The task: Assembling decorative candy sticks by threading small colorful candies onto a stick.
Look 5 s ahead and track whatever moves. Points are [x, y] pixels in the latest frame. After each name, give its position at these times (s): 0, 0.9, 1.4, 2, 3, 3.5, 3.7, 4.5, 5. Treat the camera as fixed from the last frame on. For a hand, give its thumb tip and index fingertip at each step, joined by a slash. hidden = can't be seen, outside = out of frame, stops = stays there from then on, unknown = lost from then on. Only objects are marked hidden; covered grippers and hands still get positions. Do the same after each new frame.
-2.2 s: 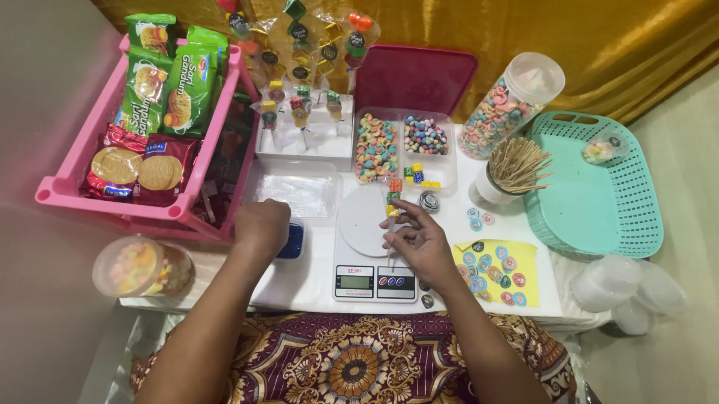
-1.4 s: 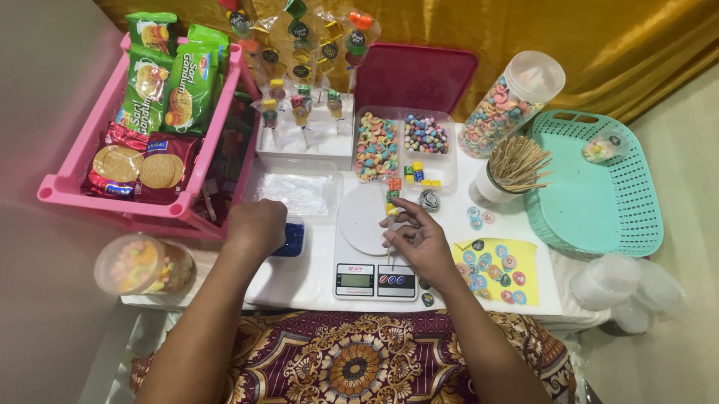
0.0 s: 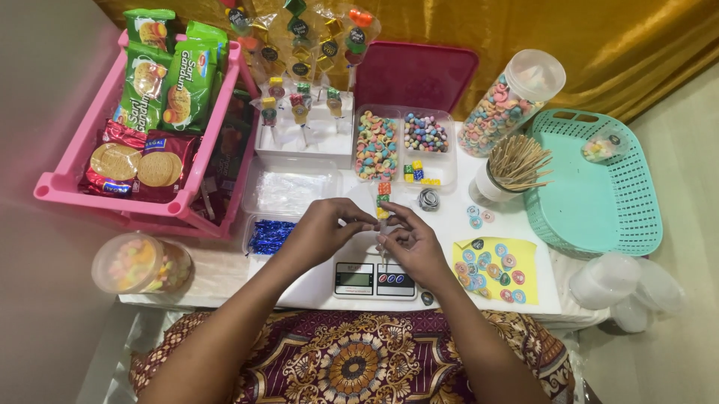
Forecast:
wrapped stick of orange, green and yellow cube candies: [383, 204] [375, 212] [374, 206] [386, 208] [394, 208] [388, 210] [386, 207] [400, 211] [404, 210]
blue metallic twist tie: hidden [386, 224] [393, 217] [390, 220] [393, 220] [391, 220] [390, 221] [387, 221] [402, 226]
left hand: [365, 228]/[372, 222] [372, 229]/[359, 205] [377, 221]/[355, 199] [381, 224]/[354, 173] [387, 227]/[380, 212] [389, 226]/[371, 202] [386, 224]/[367, 198] [393, 228]/[386, 216] [398, 230]/[393, 222]
right hand: [381, 240]/[385, 203] [378, 245]/[381, 207] [382, 236]/[387, 215] [388, 235]/[390, 215] [392, 231]/[390, 217] [389, 234]/[386, 218] [392, 231]/[386, 215] [405, 227]/[403, 225] [410, 228]/[411, 228]

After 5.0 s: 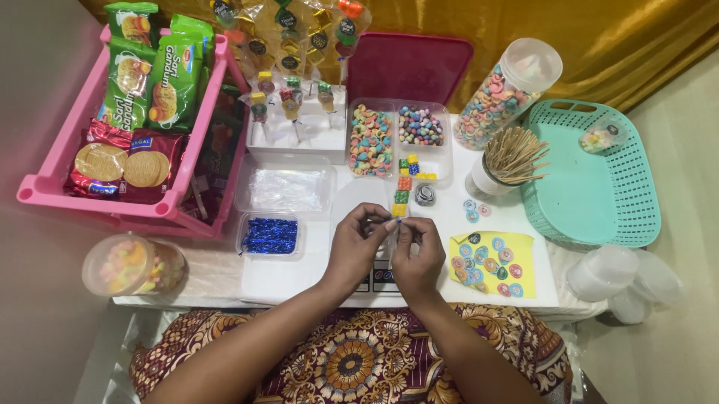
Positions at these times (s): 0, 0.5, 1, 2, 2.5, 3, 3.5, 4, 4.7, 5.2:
left hand: [394, 225]/[389, 217] [379, 227]/[380, 225] [371, 219]/[367, 225] [381, 216]/[376, 217] [393, 219]/[391, 206] [390, 216]/[389, 206] [394, 224]/[395, 218] [393, 220]/[405, 210] [391, 208]/[388, 211] [381, 208]/[392, 221]
right hand: [406, 223]/[407, 223] [395, 222]/[395, 224] [402, 222]/[396, 222] [411, 213]/[405, 214] [411, 215]/[407, 214] [412, 212]/[407, 205] [404, 216]/[399, 219] [408, 216]/[404, 224] [400, 212]/[394, 209] [401, 213]/[393, 211]

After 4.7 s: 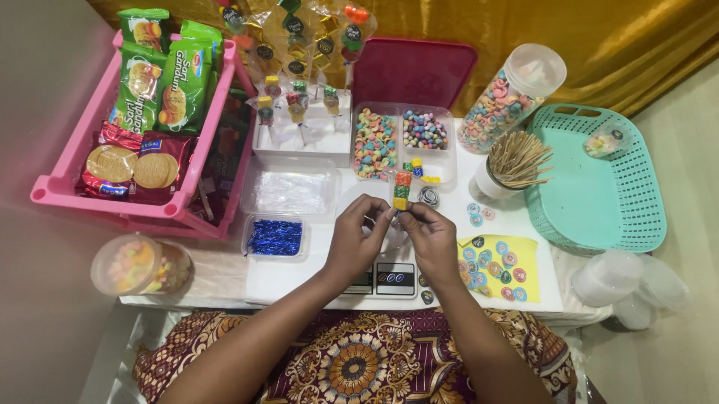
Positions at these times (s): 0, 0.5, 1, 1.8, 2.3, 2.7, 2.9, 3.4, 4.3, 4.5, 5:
wrapped stick of orange, green and yellow cube candies: [401, 199] [397, 200] [405, 195] [405, 202] [410, 198] [409, 199] [410, 199] [402, 205] [375, 192] stops
left hand: [393, 210]/[390, 213] [384, 210]/[394, 222] [384, 211]/[399, 207] [386, 214]/[401, 217] [388, 214]/[399, 210] [391, 215]/[394, 209] [392, 211]/[394, 214] [386, 203]/[390, 195] [377, 200]/[378, 196] stops
right hand: [402, 214]/[396, 211] [403, 215]/[395, 213] [411, 213]/[404, 207] [410, 218]/[406, 216] [412, 215]/[409, 211] [411, 217]/[407, 216] [411, 216]/[408, 215] [405, 219]/[400, 217] [392, 275]/[399, 273] stops

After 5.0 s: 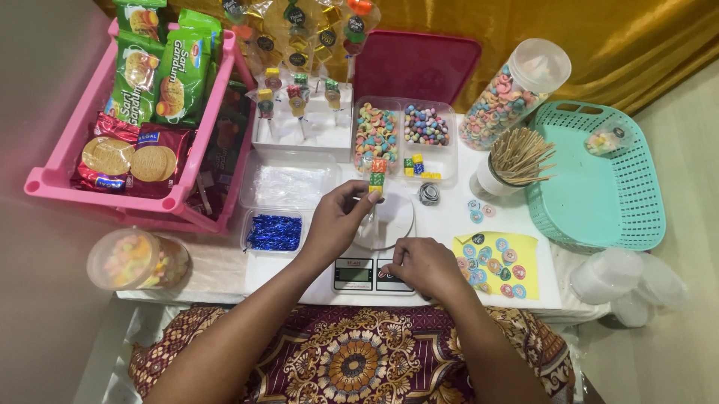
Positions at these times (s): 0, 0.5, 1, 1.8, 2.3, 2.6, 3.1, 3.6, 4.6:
wrapped stick of orange, green and yellow cube candies: [376, 187] [377, 187] [352, 170] [353, 184] [377, 209] stops
left hand: [377, 196]/[378, 191] [377, 195]/[380, 191] [352, 178]/[354, 173] [349, 193]/[343, 176] [365, 218]/[362, 208] [343, 183]/[340, 173] [326, 171]/[329, 164] [332, 176]/[336, 170] [363, 204]/[365, 198]
right hand: [392, 272]/[400, 272] [391, 276]/[399, 276] [422, 217]/[428, 223] [421, 214]/[427, 220] [415, 217]/[420, 222] [415, 216]/[421, 220] [416, 216]/[423, 221] [391, 268]/[399, 267] [414, 241]/[410, 239]

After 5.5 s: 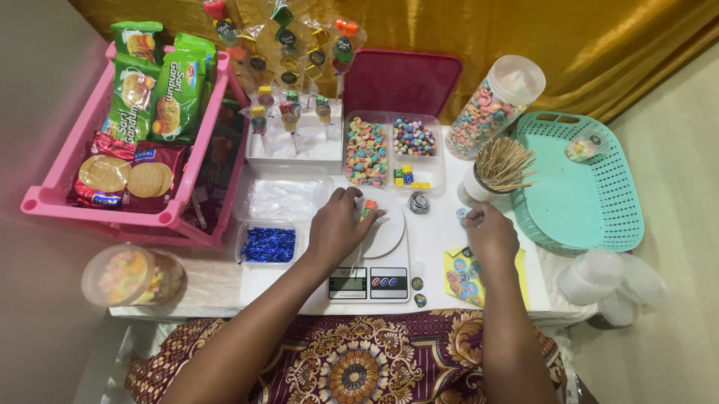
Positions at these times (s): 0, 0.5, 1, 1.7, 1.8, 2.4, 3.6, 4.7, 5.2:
wrapped stick of orange, green and yellow cube candies: [367, 211] [372, 213] [392, 216] [395, 216] [399, 219] [393, 220] stops
round light blue sticker: [450, 212] [441, 206] [421, 200] [412, 211] [403, 211] [392, 209] hidden [392, 213] [391, 212]
left hand: [376, 213]/[358, 198] [367, 219]/[360, 197] [396, 217]/[375, 203] [398, 214]/[388, 187] [399, 220]/[400, 195] [394, 221]/[397, 193] [389, 208]/[380, 180] [389, 207]/[379, 186] [384, 207]/[377, 188]
right hand: [467, 226]/[469, 224] [448, 209]/[445, 203] [427, 207]/[423, 200] [418, 208]/[414, 199] [411, 210]/[411, 200] [398, 209]/[404, 196] [397, 206]/[400, 198] [400, 208]/[396, 196] [400, 206]/[395, 194]

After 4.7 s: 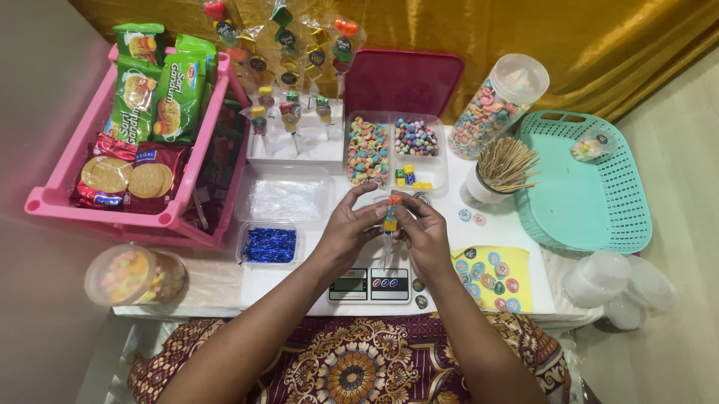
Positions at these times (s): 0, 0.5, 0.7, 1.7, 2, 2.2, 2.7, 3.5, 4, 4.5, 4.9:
wrapped stick of orange, green and yellow cube candies: [391, 221] [390, 220] [389, 219] [391, 219] [393, 218] [392, 219] [399, 214] [319, 144] [305, 117] [309, 122] [313, 126]
left hand: [387, 207]/[378, 185] [382, 207]/[376, 188] [383, 206]/[377, 189] [382, 206]/[375, 189] [383, 205]/[375, 188] [387, 207]/[376, 187] [401, 235]/[392, 215] [319, 154]/[321, 141] [304, 134]/[305, 118] [305, 138]/[308, 124] [308, 142]/[312, 130]

